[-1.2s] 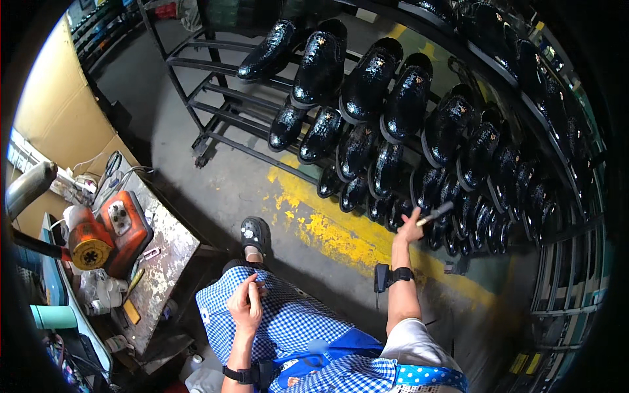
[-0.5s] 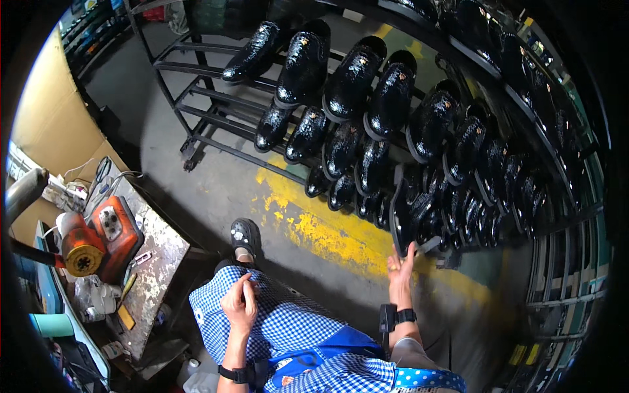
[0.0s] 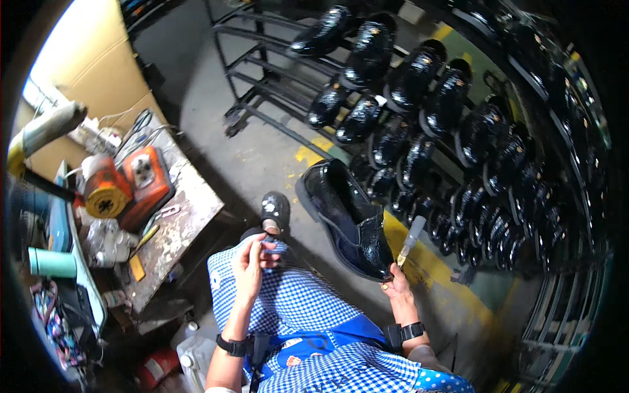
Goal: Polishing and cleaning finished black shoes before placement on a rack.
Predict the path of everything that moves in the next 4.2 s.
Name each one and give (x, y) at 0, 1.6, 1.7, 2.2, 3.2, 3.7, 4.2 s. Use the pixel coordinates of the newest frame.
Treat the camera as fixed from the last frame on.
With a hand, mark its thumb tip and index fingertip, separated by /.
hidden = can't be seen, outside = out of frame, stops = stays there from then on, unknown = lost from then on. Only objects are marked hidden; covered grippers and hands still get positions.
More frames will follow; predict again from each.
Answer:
small brush with wooden handle: (410, 241) (460, 240) (460, 233) (472, 236) (376, 256) (319, 251) (306, 255)
glossy black loafer: (346, 218) (451, 205) (451, 200) (438, 180) stops
glossy black loafer: (484, 204) (484, 204) (484, 204) (473, 202) (350, 209) (159, 267) (108, 306)
left hand: (255, 242)/(263, 235) (283, 254)/(288, 243) (283, 254)/(288, 243) (286, 253)/(290, 246) (331, 268)/(321, 234) (278, 252)/(266, 235) (256, 254)/(242, 231)
right hand: (396, 266)/(384, 258) (439, 233)/(433, 238) (443, 225)/(438, 230) (465, 220)/(452, 229) (378, 265)/(353, 274) (318, 262)/(292, 274) (303, 265)/(281, 280)

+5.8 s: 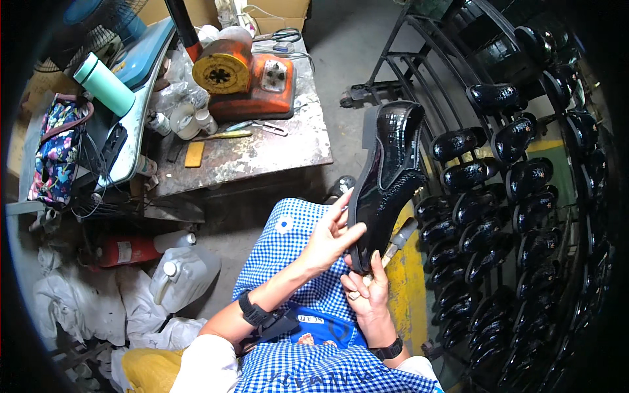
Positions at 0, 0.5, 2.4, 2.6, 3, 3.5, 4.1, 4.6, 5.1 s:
small brush with wooden handle: (397, 243) (398, 244) (417, 250) (424, 242) (391, 251) (385, 251) (386, 246) (428, 239) (410, 271)
glossy black loafer: (387, 184) (392, 183) (322, 187) (324, 165) (313, 63) (317, 29) (301, 25) (326, 143) (374, 215)
left hand: (364, 226)/(356, 192) (368, 246)/(359, 194) (300, 179)/(317, 180) (298, 160)/(321, 158) (305, 67)/(289, 74) (293, 23)/(300, 41) (274, 22)/(293, 29) (337, 147)/(357, 142) (336, 181)/(345, 176)
right hand: (380, 252)/(356, 256) (384, 253)/(362, 254) (387, 274)/(392, 251) (402, 253)/(395, 247) (377, 256)/(379, 249) (372, 256)/(376, 250) (372, 253)/(375, 247) (396, 244)/(397, 229) (379, 268)/(397, 260)

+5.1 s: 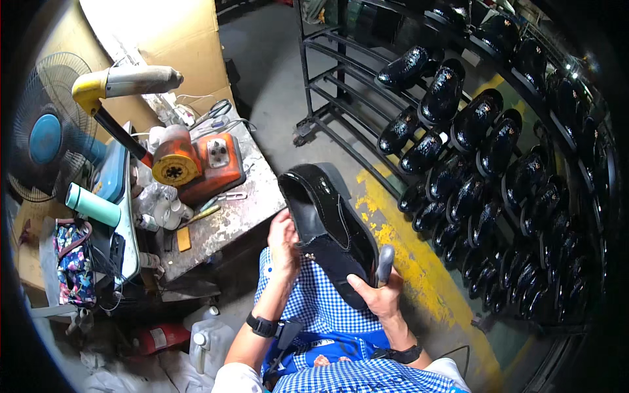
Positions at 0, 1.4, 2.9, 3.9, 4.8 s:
small brush with wooden handle: (384, 267) (343, 258) (374, 280) (507, 251) (474, 322)
glossy black loafer: (329, 234) (309, 276) (335, 253) (502, 241) (499, 239)
glossy black loafer: hidden hidden hidden (515, 258) (490, 279)
left hand: (287, 219)/(295, 212) (299, 248)/(309, 247) (299, 230)/(311, 233) (349, 264)/(356, 253) (344, 264)/(355, 252)
right hand: (351, 277)/(368, 263) (366, 261)/(357, 249) (367, 307)/(380, 269) (504, 246)/(507, 254) (474, 313)/(465, 309)

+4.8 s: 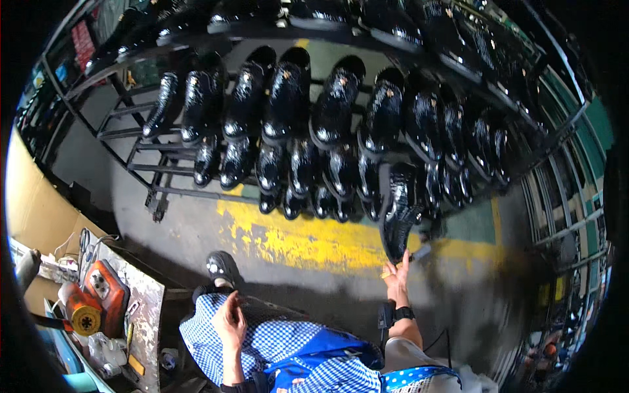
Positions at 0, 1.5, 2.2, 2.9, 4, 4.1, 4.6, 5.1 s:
small brush with wooden handle: (415, 256) (338, 285) (436, 242) (448, 220) (344, 272) (325, 274) (237, 265) (126, 238)
glossy black loafer: (399, 211) (249, 323) (424, 205) (403, 183) stops
glossy black loafer: (432, 185) (432, 185) (432, 185) (432, 189) (262, 286) (235, 312) (169, 278) (89, 255)
left hand: (236, 308)/(234, 293) (196, 331)/(200, 308) (230, 307)/(233, 298) (220, 316)/(223, 308) (197, 315)/(211, 296) (185, 323)/(202, 309) (179, 325)/(178, 314) (202, 324)/(199, 318)
right hand: (408, 250)/(397, 252) (329, 308)/(317, 277) (421, 232)/(419, 237) (442, 205)/(434, 205) (339, 284)/(331, 296) (319, 300)/(312, 292) (229, 280)/(231, 287) (116, 247)/(121, 258)

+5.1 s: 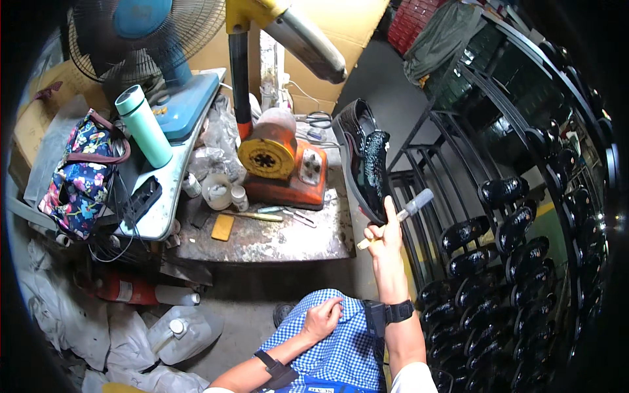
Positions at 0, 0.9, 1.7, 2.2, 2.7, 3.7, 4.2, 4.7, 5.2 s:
small brush with wooden handle: (408, 211) (396, 191) (460, 375) outside outside (482, 382) (477, 386) (476, 387) (482, 381)
glossy black loafer: (364, 160) (342, 145) (478, 336) outside (494, 389) stops
left hand: (336, 305)/(340, 300) (329, 302)/(332, 299) (309, 290)/(314, 286) (320, 283)/(324, 279) (324, 283)/(327, 280) (331, 289)/(334, 284) (332, 289)/(336, 284) stops
right hand: (391, 198)/(376, 204) (372, 187)/(366, 188) (444, 370)/(448, 364) outside outside (479, 388)/(480, 388) (476, 391)/(477, 390) (475, 392)/(474, 392) (479, 387)/(480, 387)

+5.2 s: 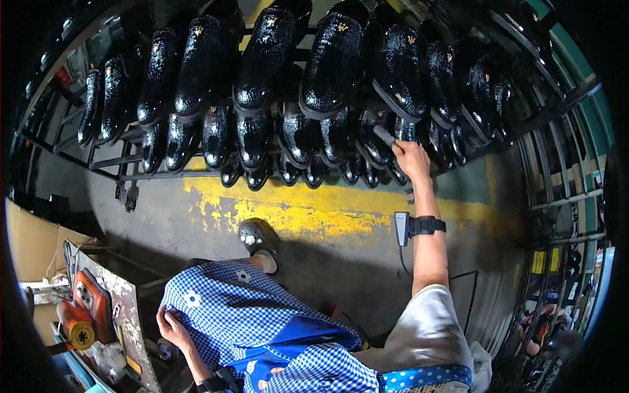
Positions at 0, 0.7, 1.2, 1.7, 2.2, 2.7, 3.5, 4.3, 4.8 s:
small brush with wooden handle: (388, 139) (389, 146) (387, 147) (387, 152) (423, 178) (451, 170) (393, 232) (293, 276) (288, 281)
glossy black loafer: (440, 145) (440, 145) (440, 145) (440, 145) (440, 145) (437, 147) (311, 219) (188, 322) (187, 319)
left hand: (165, 312)/(164, 305) (164, 314)/(163, 308) (166, 313)/(165, 306) (165, 315)/(164, 309) (163, 315)/(161, 308) (161, 319)/(159, 312) (162, 313)/(160, 304) (204, 323)/(184, 309) (195, 305)/(194, 293)
right hand: (395, 147)/(398, 142) (396, 149)/(398, 147) (395, 155)/(396, 153) (395, 157)/(397, 154) (426, 187)/(427, 187) (449, 153)/(440, 165) (379, 239)/(377, 244) (261, 297)/(261, 272) (258, 299)/(253, 275)

